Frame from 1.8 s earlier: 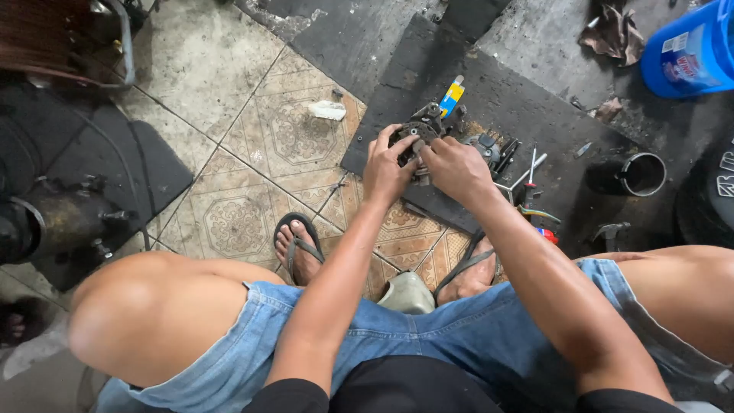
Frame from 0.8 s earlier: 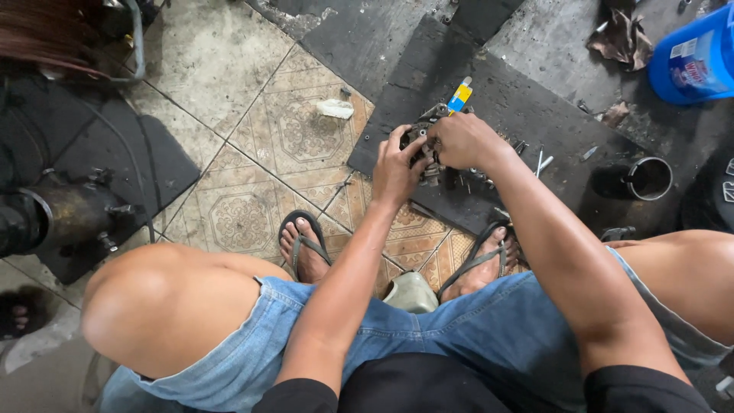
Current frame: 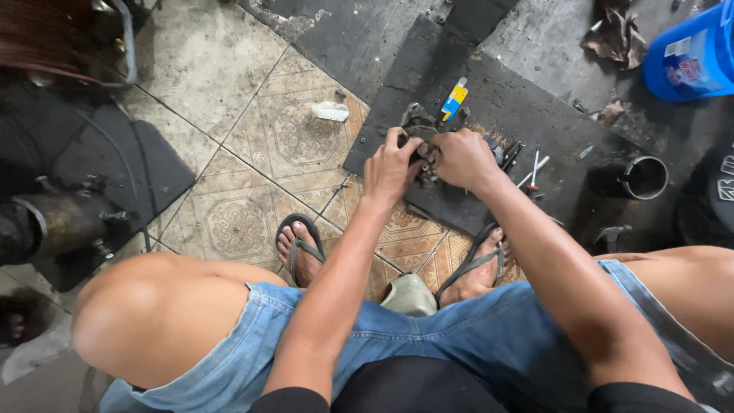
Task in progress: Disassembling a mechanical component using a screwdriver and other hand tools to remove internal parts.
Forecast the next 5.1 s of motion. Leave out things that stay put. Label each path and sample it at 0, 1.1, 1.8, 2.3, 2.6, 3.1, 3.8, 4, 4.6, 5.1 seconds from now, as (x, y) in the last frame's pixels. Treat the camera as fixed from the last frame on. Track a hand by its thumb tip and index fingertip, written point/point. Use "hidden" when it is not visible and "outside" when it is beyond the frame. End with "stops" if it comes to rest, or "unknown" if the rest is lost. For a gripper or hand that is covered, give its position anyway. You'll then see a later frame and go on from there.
right hand: (439, 152)/(437, 153) (430, 161)/(431, 154) (437, 163)/(433, 152) (447, 142)/(447, 136) (446, 150)/(446, 143) (441, 149)/(437, 145) (434, 151)/(437, 150) (428, 164)/(431, 152) (435, 157)/(435, 155) (434, 155)/(435, 154)

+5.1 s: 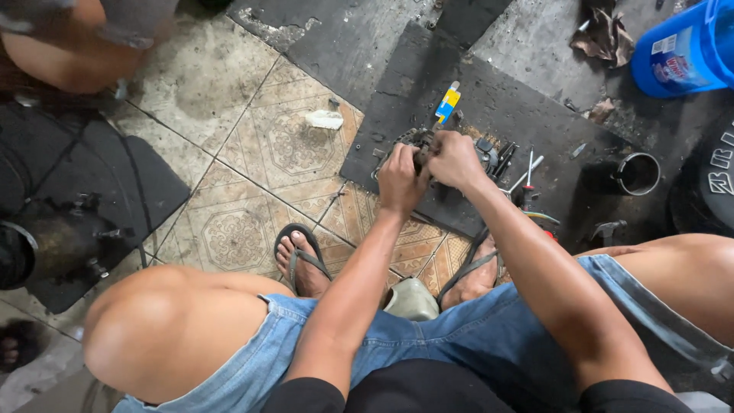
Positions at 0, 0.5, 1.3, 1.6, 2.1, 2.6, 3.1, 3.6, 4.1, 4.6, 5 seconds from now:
right hand: (432, 158)/(433, 156) (423, 159)/(424, 158) (435, 143)/(437, 143) (431, 148)/(435, 147) (428, 147)/(433, 146) (425, 148)/(434, 143) (450, 155)/(446, 149) (446, 153)/(444, 144) (442, 154)/(438, 148) (438, 151)/(436, 149) (438, 149)/(438, 147)

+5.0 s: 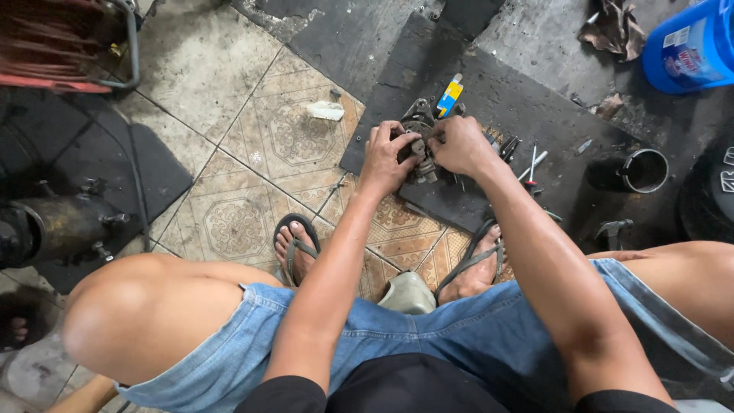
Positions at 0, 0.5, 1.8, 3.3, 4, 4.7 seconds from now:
left hand: (421, 160)/(419, 138) (423, 160)/(419, 136) (420, 159)/(415, 137) (417, 155)/(409, 154) (415, 151)/(412, 133) (417, 146)/(408, 140)
right hand: (432, 142)/(433, 140) (431, 146)/(432, 147) (426, 144)/(427, 141) (423, 146)/(421, 148) (426, 143)/(429, 139) (421, 146)/(425, 143)

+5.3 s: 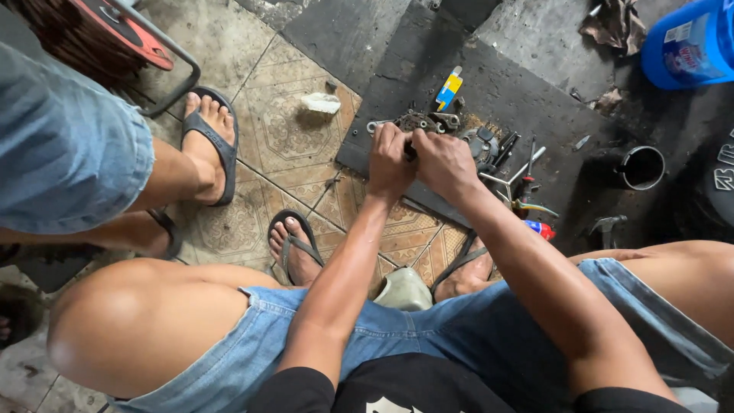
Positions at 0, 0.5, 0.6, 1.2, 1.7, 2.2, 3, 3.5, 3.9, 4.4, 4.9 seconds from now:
dirty metal alternator housing: (411, 130) (412, 132) (412, 133) (414, 134) (416, 134) (423, 141) (431, 154) (424, 151) (411, 151) (411, 147) (423, 146)
left hand: (415, 141)/(412, 144) (423, 146)/(412, 147) (421, 146)/(412, 148) (420, 149)/(413, 138) (423, 153)/(414, 147) (419, 159)/(415, 145) (429, 162)/(421, 152) (429, 156)/(421, 137) (421, 190)/(407, 130) (417, 181)/(406, 129) (427, 178)/(401, 132)
right hand: (420, 160)/(422, 144) (425, 146)/(423, 142) (426, 145)/(424, 142) (421, 147)/(422, 146) (425, 147)/(417, 147) (433, 150)/(438, 147) (512, 175)/(516, 149) (419, 191)/(431, 126) (418, 168)/(415, 152) (430, 160)/(418, 154) (444, 140)/(439, 133)

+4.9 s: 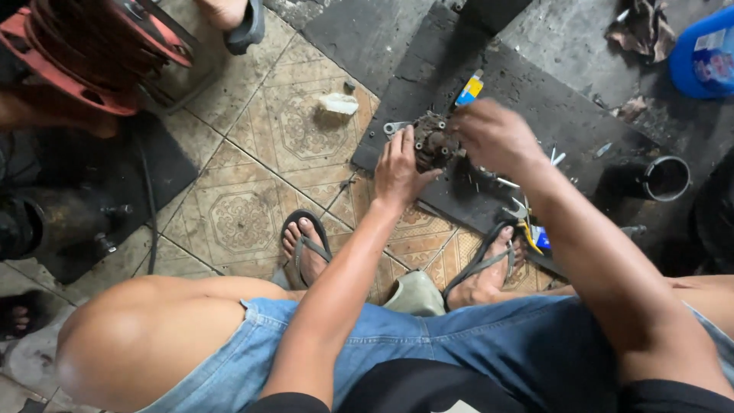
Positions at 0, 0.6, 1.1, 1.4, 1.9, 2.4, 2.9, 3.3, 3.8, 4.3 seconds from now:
yellow-handled pliers: (525, 224) (525, 224) (549, 222) (543, 218) (541, 217) (559, 244) stops
small metal pin: hidden (576, 178) (576, 178) (576, 178) (576, 178) (576, 178) (583, 177) (489, 149) hidden hidden
left hand: (436, 174)/(410, 126) (431, 147)/(444, 116) (424, 163)/(438, 139) (429, 157)/(434, 130) (434, 153)/(429, 133) (425, 145)/(439, 141) (438, 145)/(444, 137) (437, 147)/(438, 132) stops
right hand: (456, 135)/(451, 128) (562, 226)/(558, 224) (558, 204)/(556, 204) (541, 194)/(559, 188) (547, 195)/(551, 197) (568, 198)/(578, 185) (572, 173)/(575, 181) (476, 166)/(479, 152) (447, 157)/(451, 149) (446, 157)/(450, 150)

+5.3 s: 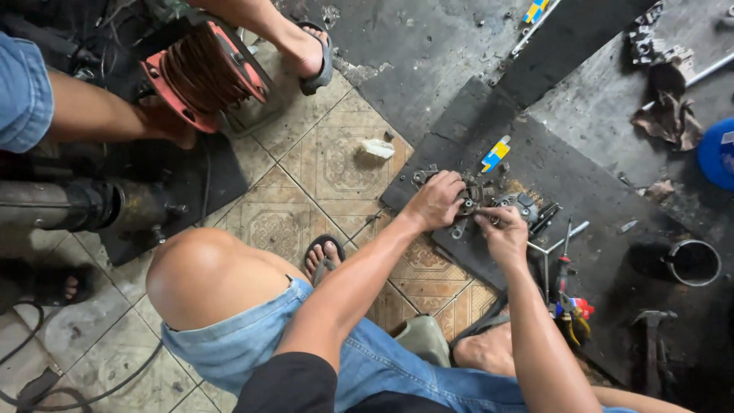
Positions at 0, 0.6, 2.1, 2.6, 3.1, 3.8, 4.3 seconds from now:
dirty metal alternator housing: (467, 200) (470, 198) (447, 187) (472, 191) stops
small metal pin: (486, 217) hidden hidden hidden hidden (497, 196) (499, 198)
left hand: (464, 202)/(465, 188) (459, 204)/(462, 187) (201, 154)/(192, 139) (456, 192)/(462, 177) (463, 197)/(468, 181) (467, 199)/(474, 189) (469, 197)/(472, 187)
right hand: (477, 219)/(480, 207) (484, 213)/(482, 203) (508, 193)/(503, 179) (479, 203)/(479, 190) (478, 197)/(482, 188) (494, 204)/(492, 194) (497, 202)/(496, 194)

